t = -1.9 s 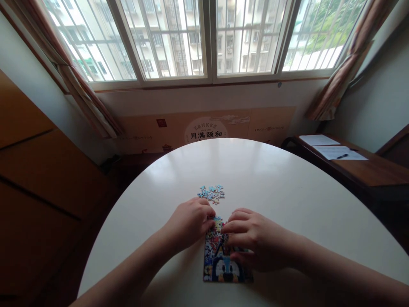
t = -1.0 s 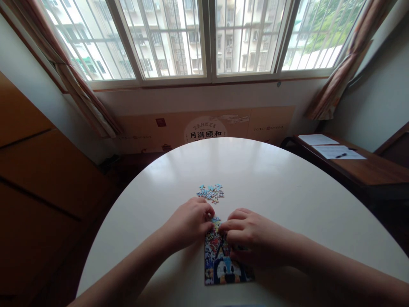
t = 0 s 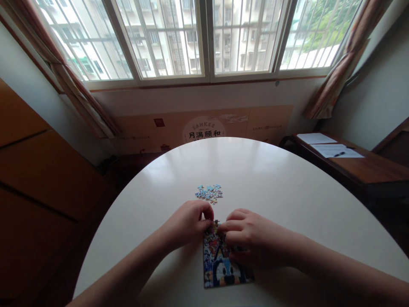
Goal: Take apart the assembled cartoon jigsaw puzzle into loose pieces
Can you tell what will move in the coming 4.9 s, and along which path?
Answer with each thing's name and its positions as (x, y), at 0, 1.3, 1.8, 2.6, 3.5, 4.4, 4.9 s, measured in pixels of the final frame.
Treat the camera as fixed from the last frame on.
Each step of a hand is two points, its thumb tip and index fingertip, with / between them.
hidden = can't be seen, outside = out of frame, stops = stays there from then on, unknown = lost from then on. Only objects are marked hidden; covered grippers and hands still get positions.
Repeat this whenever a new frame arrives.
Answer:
small multicolored jigsaw piece: (216, 223) (210, 213) (217, 212) (219, 216) (224, 215) hidden hidden
left hand: (208, 223)/(211, 224) (211, 213)/(212, 213) (214, 216)/(216, 217) (214, 219)/(218, 222) (196, 190)/(199, 189) (205, 198)/(206, 200) (198, 196)/(198, 197)
right hand: (230, 259)/(234, 249) (228, 251)/(225, 242) (227, 233)/(221, 228) (230, 232)/(218, 225) (234, 226)/(222, 223) (234, 224)/(221, 220) (233, 231)/(223, 229)

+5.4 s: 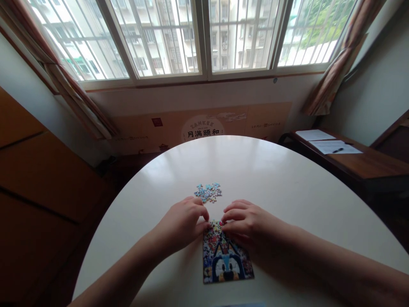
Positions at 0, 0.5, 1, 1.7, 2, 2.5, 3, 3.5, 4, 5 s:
small multicolored jigsaw piece: (210, 225) (210, 225) (202, 194) hidden hidden hidden hidden hidden hidden hidden
small multicolored jigsaw piece: hidden hidden (212, 225) (212, 224) (213, 224) (213, 222) (211, 211) (199, 193) hidden hidden
small reddish jigsaw piece: hidden hidden hidden hidden hidden hidden (219, 224) (219, 224) (219, 221) (223, 208)
left hand: (207, 225)/(209, 226) (206, 226)/(208, 228) (201, 194)/(204, 196) (211, 227)/(214, 226) (210, 224)/(213, 223) (210, 225)/(214, 223) (209, 210)/(211, 210) (199, 193)/(198, 190) (201, 196)/(203, 197) (211, 229)/(210, 229)
right hand: (228, 236)/(222, 234) (226, 236)/(221, 234) (227, 235)/(221, 235) (228, 237)/(221, 234) (228, 237)/(222, 235) (228, 237)/(222, 234) (228, 238)/(222, 235) (228, 239)/(222, 236) (227, 237)/(220, 233) (229, 222)/(224, 214)

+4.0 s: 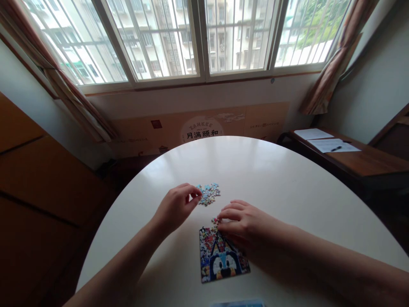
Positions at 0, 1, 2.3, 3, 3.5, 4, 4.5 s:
assembled cartoon jigsaw puzzle: (223, 252) (221, 249) (220, 252) (227, 242) (229, 246) stops
small reddish jigsaw piece: (216, 221) (221, 208) (218, 198) stops
left hand: (198, 197)/(201, 197) (209, 228)/(207, 229) (211, 229)/(214, 228) (207, 223)/(213, 221) (207, 228)/(209, 226) (207, 228)/(208, 224) (207, 224)/(209, 223)
right hand: (224, 236)/(218, 232) (226, 222)/(222, 214) (229, 239)/(228, 238) (229, 234)/(230, 231) (229, 239)/(221, 231) stops

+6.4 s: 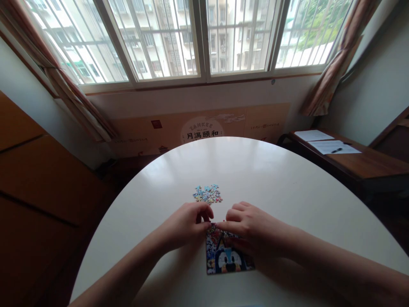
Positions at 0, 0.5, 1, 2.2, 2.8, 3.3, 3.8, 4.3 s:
assembled cartoon jigsaw puzzle: (229, 248) (229, 248) (229, 249) (227, 252) (226, 251) (225, 257) (225, 255) (227, 249)
small dark patterned jigsaw piece: (211, 223) (210, 221) (200, 204) (200, 204) (200, 204) (200, 204) hidden hidden
left hand: (207, 225)/(211, 223) (208, 221)/(210, 221) (194, 196)/(196, 196) (210, 235)/(211, 232) (208, 233)/(210, 234) (205, 240)/(208, 237) (207, 238)/(209, 233) (209, 236)/(208, 229)
right hand: (229, 241)/(218, 231) (228, 240)/(219, 232) (228, 242)/(217, 232) (233, 257)/(219, 237) (231, 258)/(223, 237) (232, 262)/(218, 237) (235, 260)/(218, 230) (237, 247)/(219, 203)

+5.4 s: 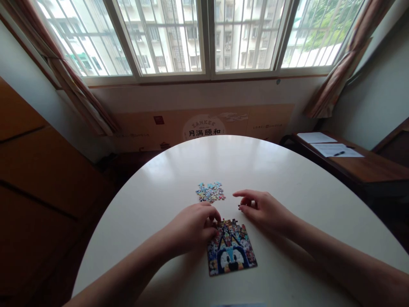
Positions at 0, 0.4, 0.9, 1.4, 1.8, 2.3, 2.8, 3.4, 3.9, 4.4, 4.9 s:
small blue jigsaw piece: (240, 207) (239, 209) (227, 201) stops
small dark patterned jigsaw piece: hidden hidden (218, 225) (218, 226) (219, 223) (205, 204) hidden hidden hidden hidden hidden
left hand: (215, 234)/(220, 226) (213, 235)/(219, 227) (214, 234)/(218, 227) (213, 232)/(215, 229) (213, 224)/(214, 227) (204, 191)/(205, 182) (222, 220)/(225, 215) (223, 225)/(224, 226) stops
right hand: (241, 208)/(231, 198) (247, 211)/(243, 217) (247, 215)/(234, 216) (233, 225)/(229, 223) (233, 226)/(232, 226) (233, 224)/(231, 224) (234, 223)/(233, 224) (234, 225)/(233, 225) (235, 225)/(232, 225) stops

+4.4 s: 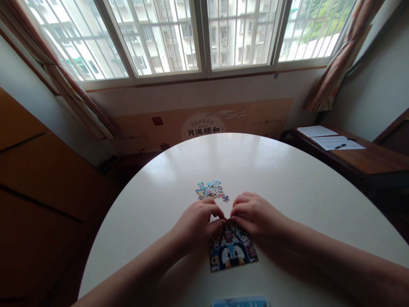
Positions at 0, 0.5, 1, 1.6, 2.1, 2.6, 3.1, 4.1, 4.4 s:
small dark jigsaw piece: (228, 220) (228, 221) (229, 221) (231, 218) (231, 210) (232, 209) (229, 206) (203, 191) hidden
left hand: (220, 223)/(224, 224) (221, 223)/(224, 224) (220, 221)/(224, 223) (229, 234)/(231, 237) (222, 222)/(224, 224) (203, 189)/(205, 187) (222, 211)/(227, 203) (202, 191)/(204, 192) (201, 193)/(202, 193)
right hand: (235, 219)/(231, 222) (234, 218)/(232, 221) (233, 223)/(232, 222) (235, 218)/(232, 221) (234, 209)/(232, 212) (235, 208)/(230, 210) (233, 207)/(224, 198) (238, 209)/(225, 198) (240, 211)/(227, 208)

